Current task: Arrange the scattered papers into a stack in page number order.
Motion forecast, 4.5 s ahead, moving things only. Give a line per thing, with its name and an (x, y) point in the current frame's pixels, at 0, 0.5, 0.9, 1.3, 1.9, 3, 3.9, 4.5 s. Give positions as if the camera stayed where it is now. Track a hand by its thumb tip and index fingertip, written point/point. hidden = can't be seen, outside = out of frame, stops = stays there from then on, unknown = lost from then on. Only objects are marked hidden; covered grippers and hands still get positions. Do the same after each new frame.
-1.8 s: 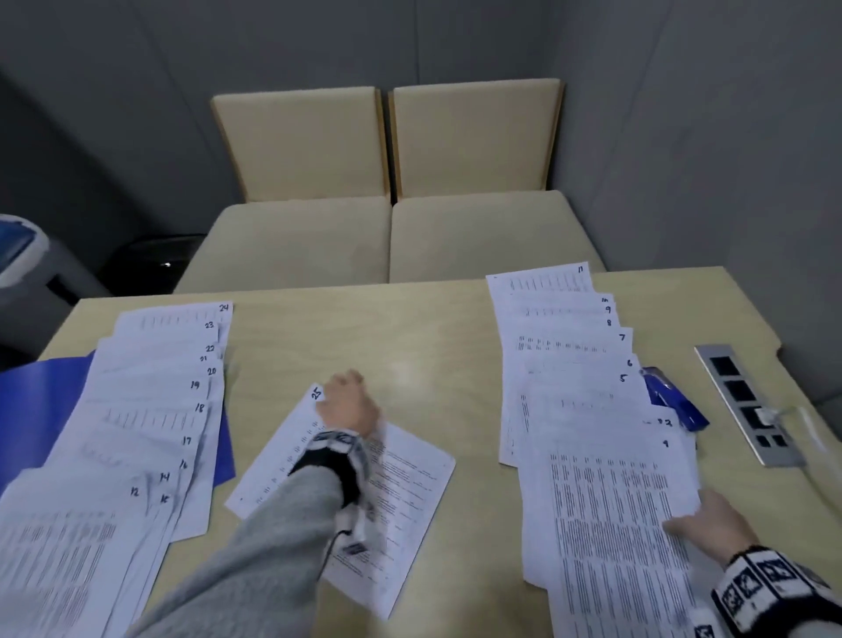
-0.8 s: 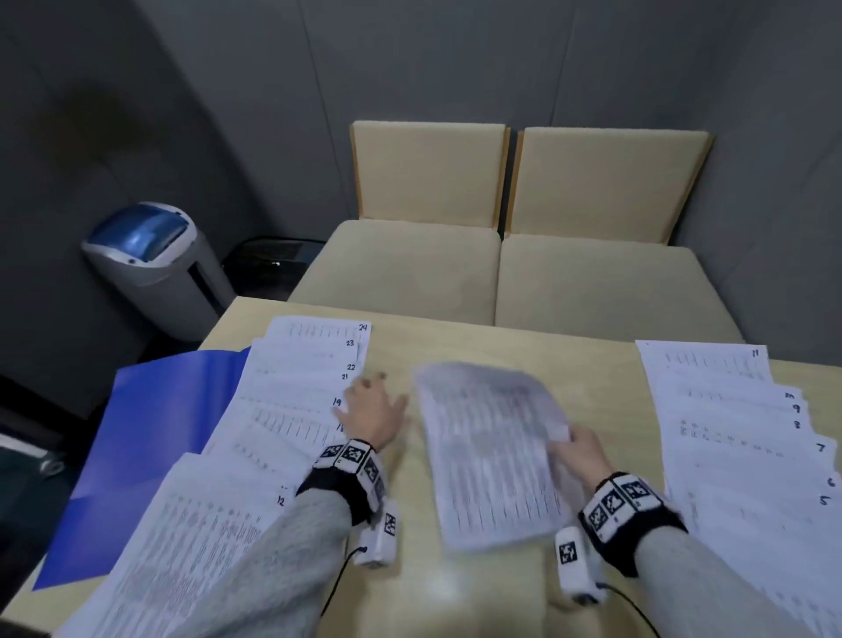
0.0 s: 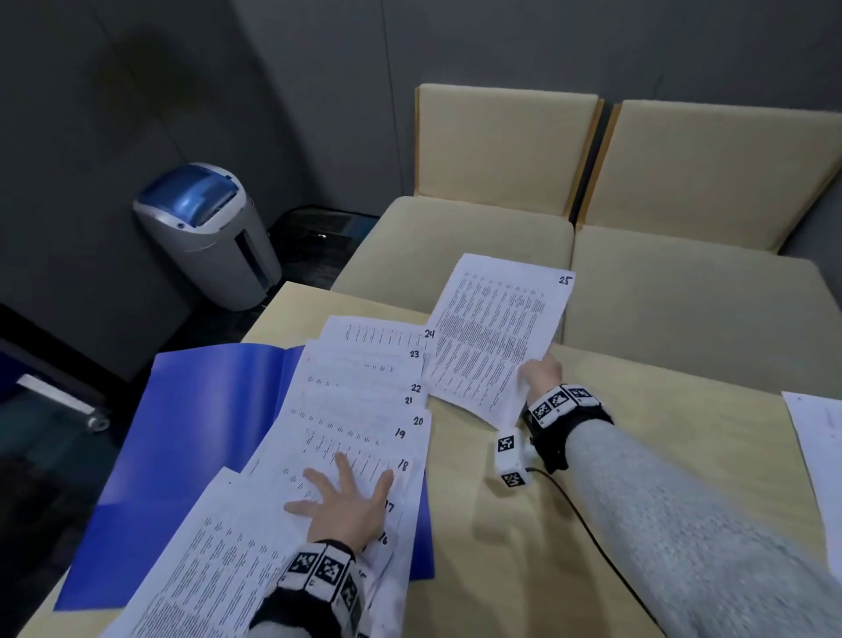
printed sheet numbered 25: (495, 337) (449, 394) (463, 410) (532, 425) (525, 308) (447, 341) (461, 410) (555, 461)
bunch of printed sheets numbered 12–24: (316, 480) (320, 485) (317, 501) (340, 501) (357, 461) (379, 453) (354, 506) (430, 509)
left hand: (387, 472)/(343, 456) (380, 474)/(341, 456) (288, 495)/(290, 449) (295, 535)/(236, 482) (322, 455)/(265, 394) (392, 330)/(399, 326) (290, 548)/(247, 511) (379, 498)/(351, 458)
right hand: (528, 372)/(520, 350) (470, 406)/(464, 408) (501, 417)/(494, 407) (585, 448)/(581, 437) (546, 359)/(552, 335) (484, 378)/(467, 357) (466, 428)/(464, 424) (549, 472)/(540, 469)

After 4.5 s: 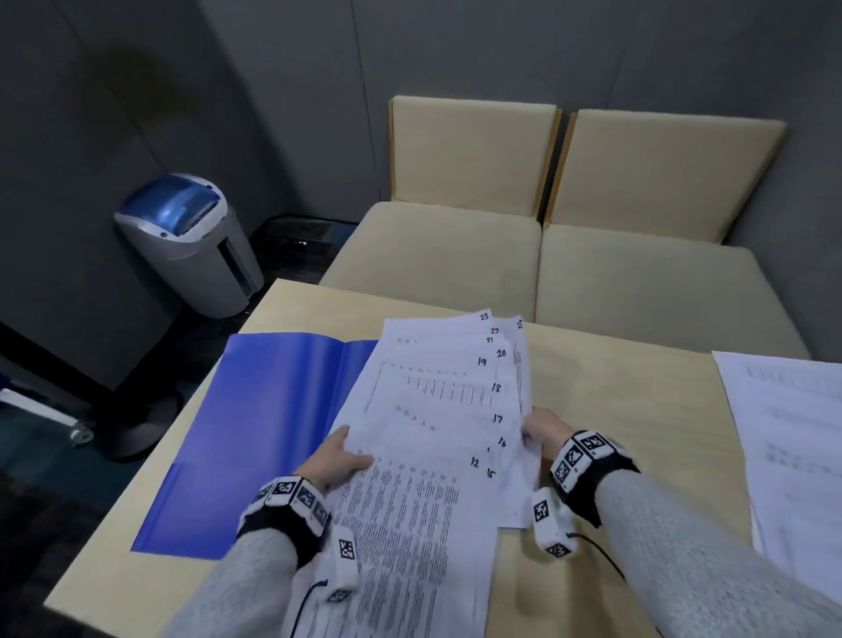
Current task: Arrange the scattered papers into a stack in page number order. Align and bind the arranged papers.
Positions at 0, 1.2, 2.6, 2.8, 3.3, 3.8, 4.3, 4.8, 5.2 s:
bunch of printed sheets numbered 12–24: (418, 467) (475, 482) (513, 500) (528, 498) (574, 476) (666, 268) (611, 350) (573, 382) (572, 392)
left hand: (373, 459)/(346, 430) (421, 442)/(420, 428) (452, 442)/(455, 452) (451, 428)/(448, 445) (487, 406)/(451, 389) (575, 323)/(562, 302) (548, 363)/(530, 345) (535, 355)/(525, 334) (526, 388)/(509, 369)
right hand: (520, 428)/(513, 428) (535, 505)/(550, 464) (581, 525)/(605, 496) (612, 531)/(617, 496) (669, 507)/(671, 474) (749, 378)/(764, 342) (647, 394)/(672, 378) (651, 386)/(666, 366) (647, 421)/(669, 396)

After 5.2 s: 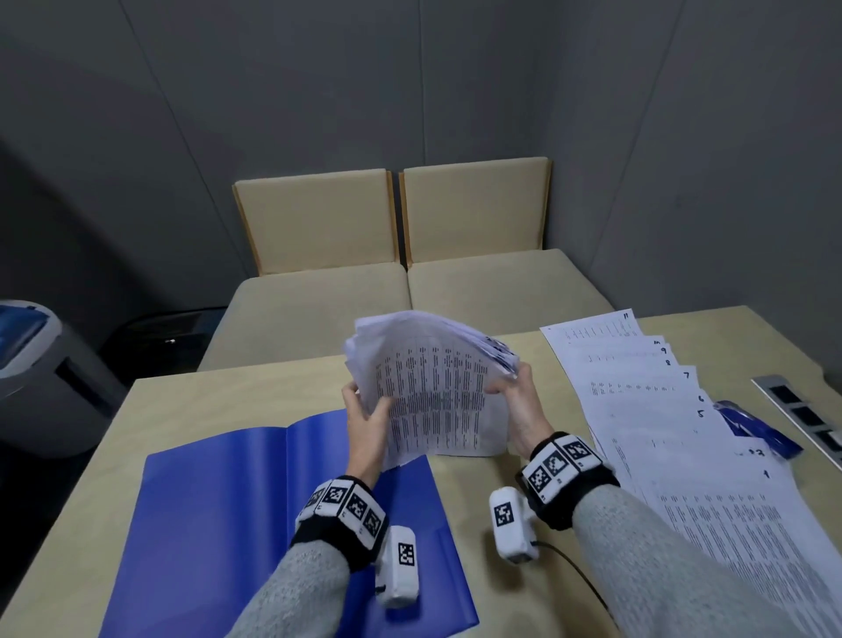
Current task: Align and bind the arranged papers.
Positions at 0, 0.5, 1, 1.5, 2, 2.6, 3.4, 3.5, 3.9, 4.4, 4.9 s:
bunch of printed sheets numbered 12–24: (434, 388) (430, 391) (458, 449) (450, 466) stops
bunch of printed sheets including pages 1–11: (668, 447) (668, 447) (668, 447) (699, 482) (703, 470) (687, 449) (689, 440) (683, 438) (655, 455) (647, 460) (659, 478)
left hand: (391, 395)/(375, 384) (403, 406)/(386, 391) (403, 434)/(407, 427) (573, 445)/(554, 423) (619, 457)/(583, 445) (619, 461)/(578, 442) (634, 423)/(609, 407) (624, 424)/(609, 404) (589, 456)/(569, 440) (588, 458)/(567, 445) (573, 470)/(571, 448)
right hand: (485, 389)/(495, 364) (483, 405)/(495, 391) (530, 423)/(531, 400) (787, 557)/(825, 534) (757, 553)/(807, 526) (739, 497)/(743, 461) (717, 487)/(743, 455) (715, 488)/(736, 456) (716, 434)/(716, 424) (671, 437)/(680, 443) (688, 482)/(686, 470)

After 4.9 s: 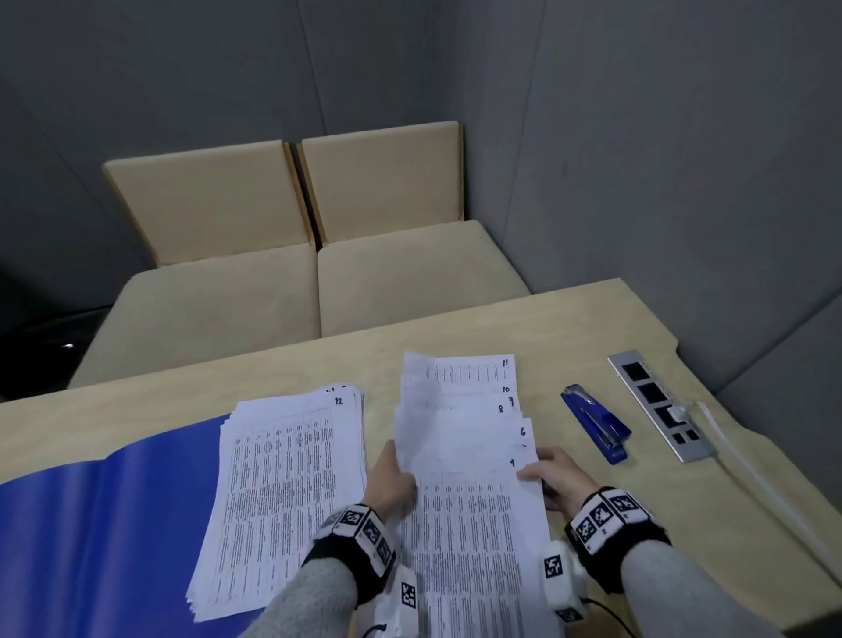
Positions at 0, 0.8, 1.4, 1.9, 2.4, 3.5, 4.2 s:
bunch of printed sheets including pages 1–11: (468, 487) (470, 335) (458, 359) (461, 384) (330, 447) (270, 502) (279, 433)
left hand: (403, 478)/(407, 453) (404, 334)/(402, 314) (419, 366)/(387, 341) (413, 373)/(398, 359) (270, 409)/(266, 404) (236, 492)/(237, 476) (245, 416)/(221, 392)
right hand: (519, 478)/(525, 463) (517, 353)/(521, 336) (500, 364)/(528, 335) (505, 371)/(512, 353) (402, 426)/(393, 408) (342, 487)/(347, 464) (355, 411)/(365, 373)

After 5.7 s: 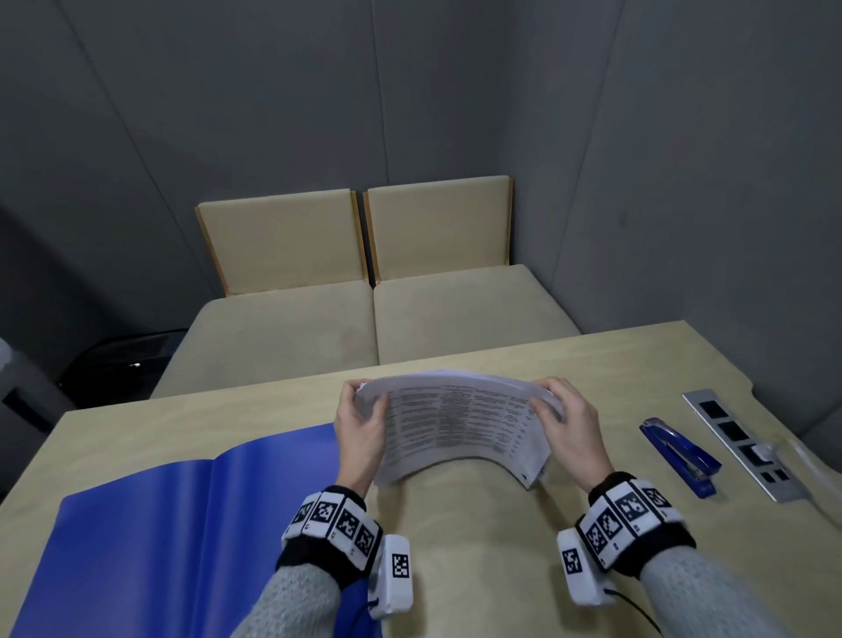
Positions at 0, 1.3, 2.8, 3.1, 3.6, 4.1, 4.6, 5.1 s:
bunch of printed sheets including pages 1–11: (458, 424) (448, 433) (451, 430) (448, 433) (470, 421) (465, 451) (449, 414) (441, 414)
left hand: (385, 393)/(377, 390) (370, 371)/(369, 385) (371, 369)/(371, 379) (384, 408)/(362, 386) (439, 361)/(421, 353) (412, 397)/(417, 396) (410, 384)/(404, 370) (361, 354)/(382, 381)
right hand: (533, 399)/(527, 393) (530, 417)/(522, 391) (535, 404)/(532, 392) (536, 409)/(523, 394) (496, 387)/(496, 390) (508, 423)/(496, 413) (486, 388)/(496, 367) (511, 380)/(483, 340)

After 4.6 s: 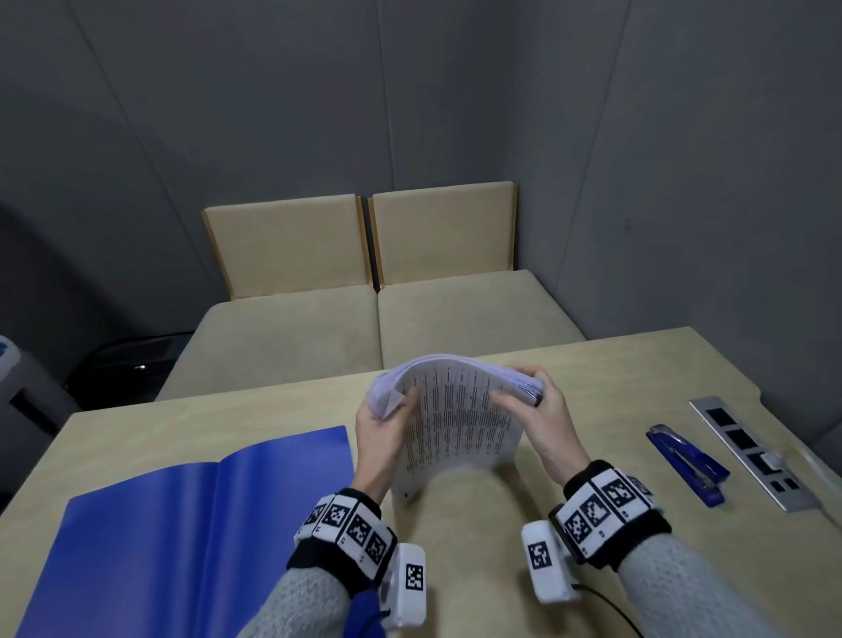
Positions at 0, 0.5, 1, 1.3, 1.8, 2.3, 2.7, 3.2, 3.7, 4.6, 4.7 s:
bunch of printed sheets including pages 1–11: (455, 418) (448, 418) (446, 419) (448, 419) (459, 407) (471, 437) stops
left hand: (417, 388)/(410, 374) (368, 358)/(389, 385) (377, 348)/(378, 374) (414, 397)/(391, 377) (452, 370)/(452, 369) (398, 419)/(389, 418) (412, 390)/(397, 390) (392, 377)/(394, 399) (391, 374)/(393, 399) (419, 414)/(417, 406) (429, 410)/(427, 400)
right hand: (493, 393)/(503, 371) (517, 385)/(490, 344) (512, 393)/(485, 344) (512, 377)/(488, 339) (498, 377)/(506, 385) (530, 439)/(532, 425) (554, 419)/(548, 380) (556, 418)/(548, 383) (561, 423)/(548, 385) (544, 417)/(547, 399) (521, 414)/(522, 391)

